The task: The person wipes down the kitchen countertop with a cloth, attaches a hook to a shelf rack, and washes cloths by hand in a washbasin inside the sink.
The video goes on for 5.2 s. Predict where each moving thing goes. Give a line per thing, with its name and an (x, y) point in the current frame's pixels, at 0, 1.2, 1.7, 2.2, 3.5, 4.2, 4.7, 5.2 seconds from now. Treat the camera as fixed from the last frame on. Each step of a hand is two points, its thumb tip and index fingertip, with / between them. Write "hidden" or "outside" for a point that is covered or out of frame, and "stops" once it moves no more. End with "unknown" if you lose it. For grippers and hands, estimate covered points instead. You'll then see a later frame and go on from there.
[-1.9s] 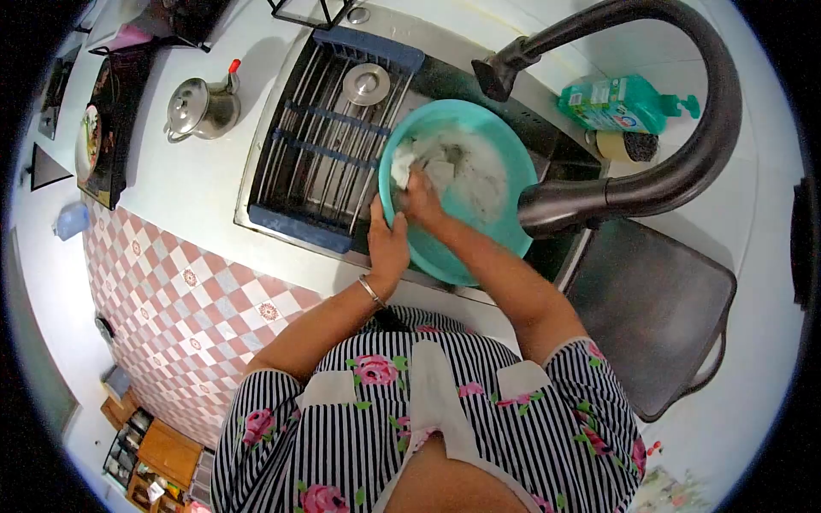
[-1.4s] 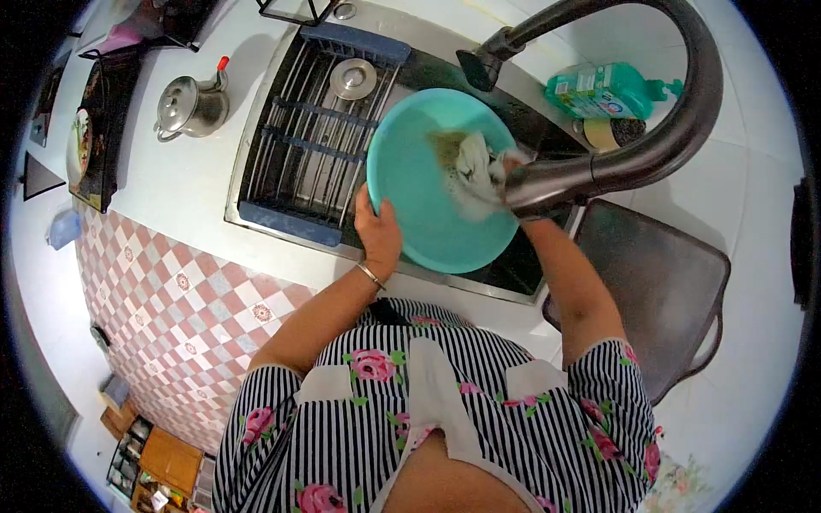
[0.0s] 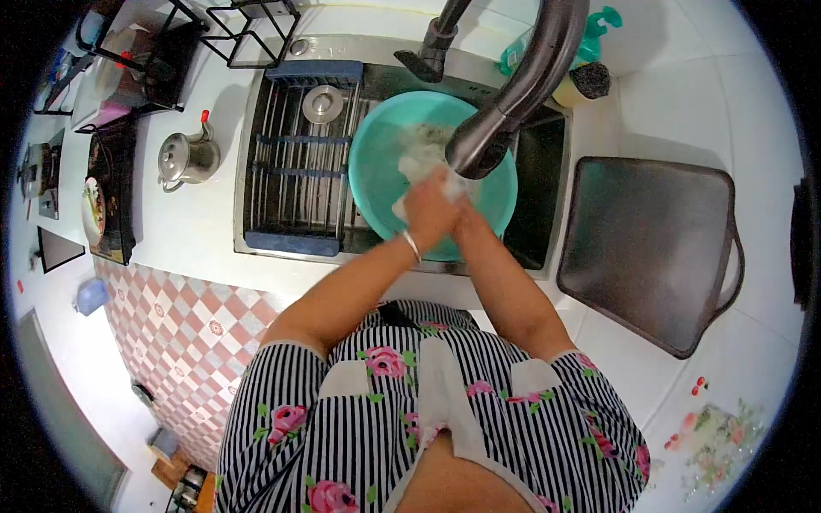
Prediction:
white and blue patterned cloths: (426, 173) (437, 168) (432, 149) (428, 152) (441, 188) (431, 188) (435, 198) (439, 152)
left hand: (452, 182)/(440, 170) (424, 155)/(420, 140) (435, 146)/(431, 141) (446, 172)/(437, 156) (472, 223)/(465, 203) (441, 167)/(435, 135) (424, 172)/(416, 164) (426, 153)/(405, 128)
right hand: (437, 166)/(415, 163) (456, 159)/(438, 154) (438, 153)/(430, 156) (442, 161)/(426, 157) (448, 173)/(436, 161) (472, 134)/(454, 130) (443, 177)/(427, 177) (460, 164)/(475, 157)

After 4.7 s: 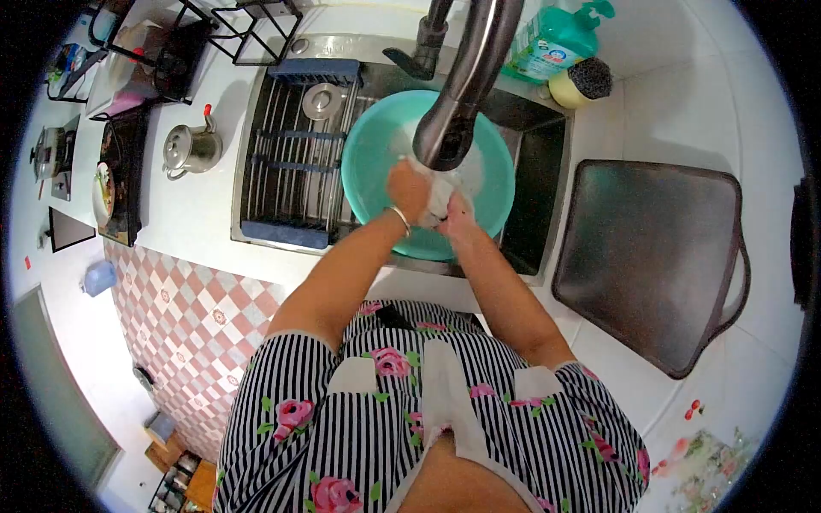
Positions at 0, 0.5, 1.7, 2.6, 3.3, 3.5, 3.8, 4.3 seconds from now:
white and blue patterned cloths: (439, 196) (446, 151) (467, 172) (461, 160) (456, 162) (463, 165) (456, 176) (465, 169)
left hand: (428, 170)/(421, 161) (432, 150)/(413, 125) (482, 154)/(464, 152) (443, 144)/(438, 125) (439, 144)/(430, 119) (467, 181)/(465, 153) (468, 150)/(460, 146) (439, 167)/(447, 143)
right hand: (448, 175)/(432, 175) (467, 164)/(483, 157) (480, 161)/(461, 159) (472, 168)/(488, 166) (471, 166)/(473, 167) (476, 153)/(465, 160) (468, 164)/(456, 166) (489, 175)/(497, 167)

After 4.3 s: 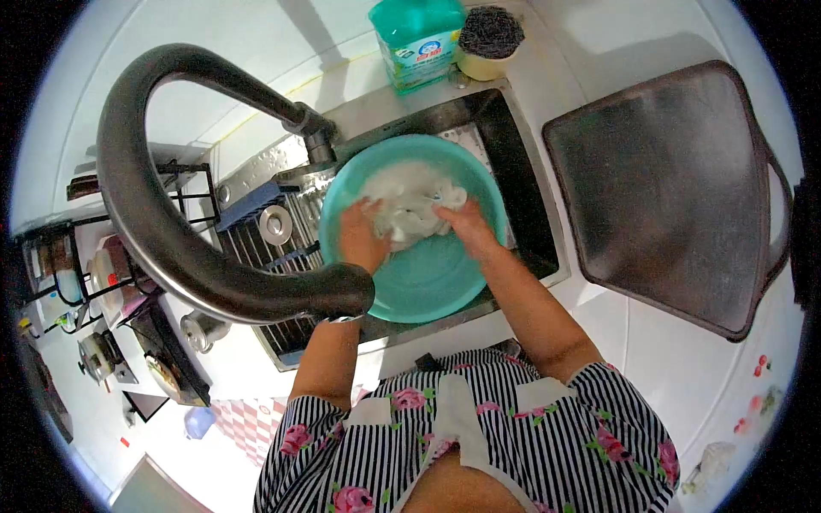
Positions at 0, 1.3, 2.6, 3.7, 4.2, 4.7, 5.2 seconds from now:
white and blue patterned cloths: (410, 215) (401, 226) (394, 238) (377, 232) (391, 214) (401, 228) (398, 221)
left hand: (386, 229)/(380, 205) (345, 244)/(348, 231) (380, 225)/(367, 214) (414, 246)/(407, 235) (384, 219)/(366, 206) (436, 259)/(411, 244) (369, 229)/(341, 210)
right hand: (434, 208)/(442, 189) (431, 192)/(439, 188) (384, 226)/(372, 232) (383, 223)/(368, 224) (379, 214)/(367, 220) (394, 192)/(385, 201) (406, 174)/(412, 164)

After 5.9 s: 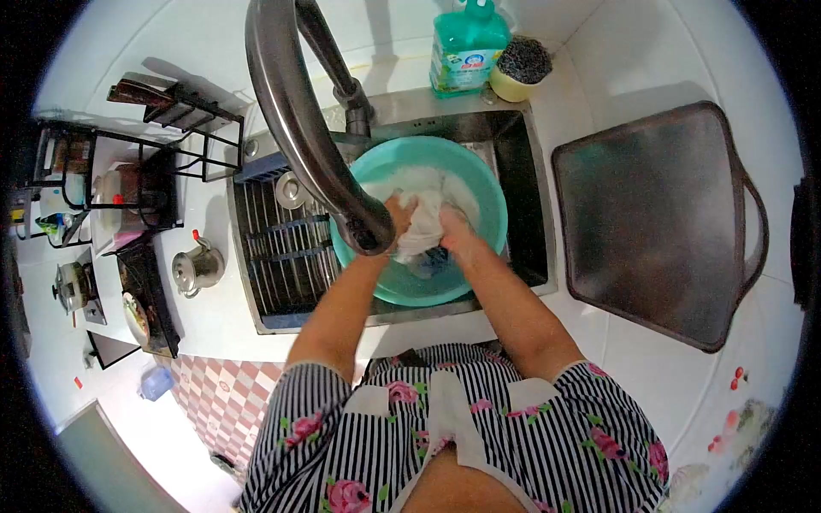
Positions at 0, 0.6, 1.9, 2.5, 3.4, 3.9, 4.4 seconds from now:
white and blue patterned cloths: (423, 228) (461, 231) (444, 242) (416, 221) (417, 233) (459, 226) (437, 198)
left hand: (423, 207)/(400, 190) (462, 241)/(457, 219) (421, 217)/(405, 201) (414, 240)/(405, 227) (396, 202)/(382, 197) (464, 239)/(453, 217) (404, 200)/(386, 186)
right hand: (439, 191)/(429, 192) (435, 203)/(418, 207) (427, 195)/(414, 195) (415, 218)/(418, 206) (436, 208)/(432, 206) (442, 191)/(437, 191) (443, 200)/(451, 199)

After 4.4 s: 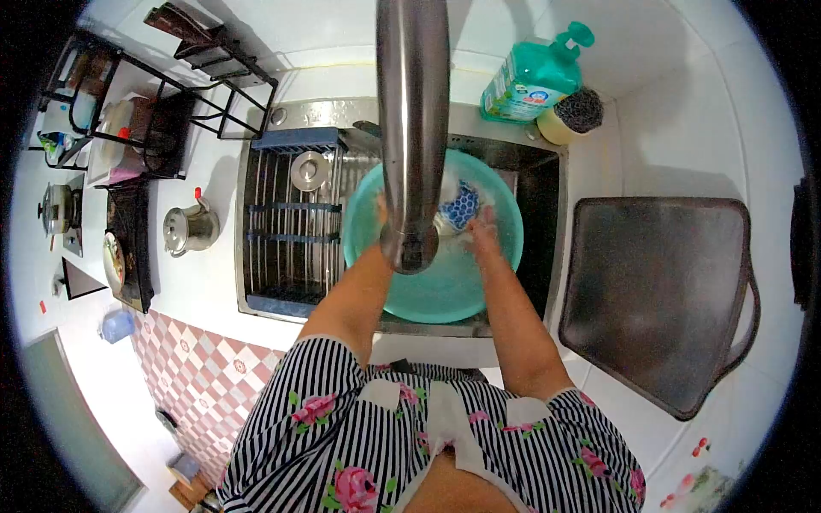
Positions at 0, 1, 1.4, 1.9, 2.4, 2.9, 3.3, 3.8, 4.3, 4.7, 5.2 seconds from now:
white and blue patterned cloths: (457, 209) (470, 239) (429, 253) (414, 245) (441, 228) (441, 245) (424, 249) (421, 241) (417, 242) (423, 236) (435, 235)
left hand: (424, 203)/(410, 185) (480, 246)/(463, 231) (412, 214)/(423, 213) (381, 222)/(396, 218) (480, 267)/(474, 257) (429, 222)/(421, 225) (406, 227)/(417, 217) (444, 241)/(428, 227) (400, 202)/(409, 206) (421, 220)/(411, 207) (440, 243)/(431, 232)
right hand: (463, 213)/(469, 213) (469, 204)/(451, 203) (430, 195)/(437, 193) (374, 201)/(369, 169) (472, 206)/(443, 204) (455, 216)/(430, 216) (438, 218)/(414, 219) (432, 215)/(413, 214) (433, 208)/(413, 215) (428, 201)/(430, 190) (442, 213)/(424, 215)

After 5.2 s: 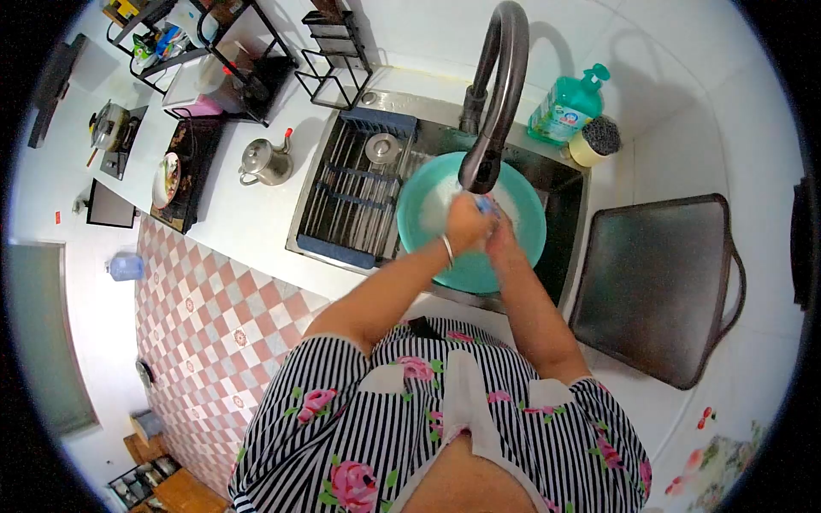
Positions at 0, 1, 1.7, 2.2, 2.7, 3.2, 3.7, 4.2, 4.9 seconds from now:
white and blue patterned cloths: (484, 209) (459, 227) (463, 209) (470, 220) (477, 213) (466, 208) (474, 199) stops
left hand: (489, 209)/(484, 200) (474, 205)/(460, 201) (459, 178)/(453, 178) (476, 184)/(460, 174) (490, 212)/(480, 197) (455, 171)/(462, 171) (444, 179)/(457, 180) (454, 194)/(455, 184) (460, 182)/(464, 171)
right hand: (490, 196)/(475, 197) (467, 203)/(453, 206) (489, 188)/(471, 194) (483, 190)/(464, 192) (490, 167)/(460, 173) (487, 186)/(468, 194) (510, 180)/(496, 174) (508, 190)/(488, 181) (494, 207)/(494, 199)

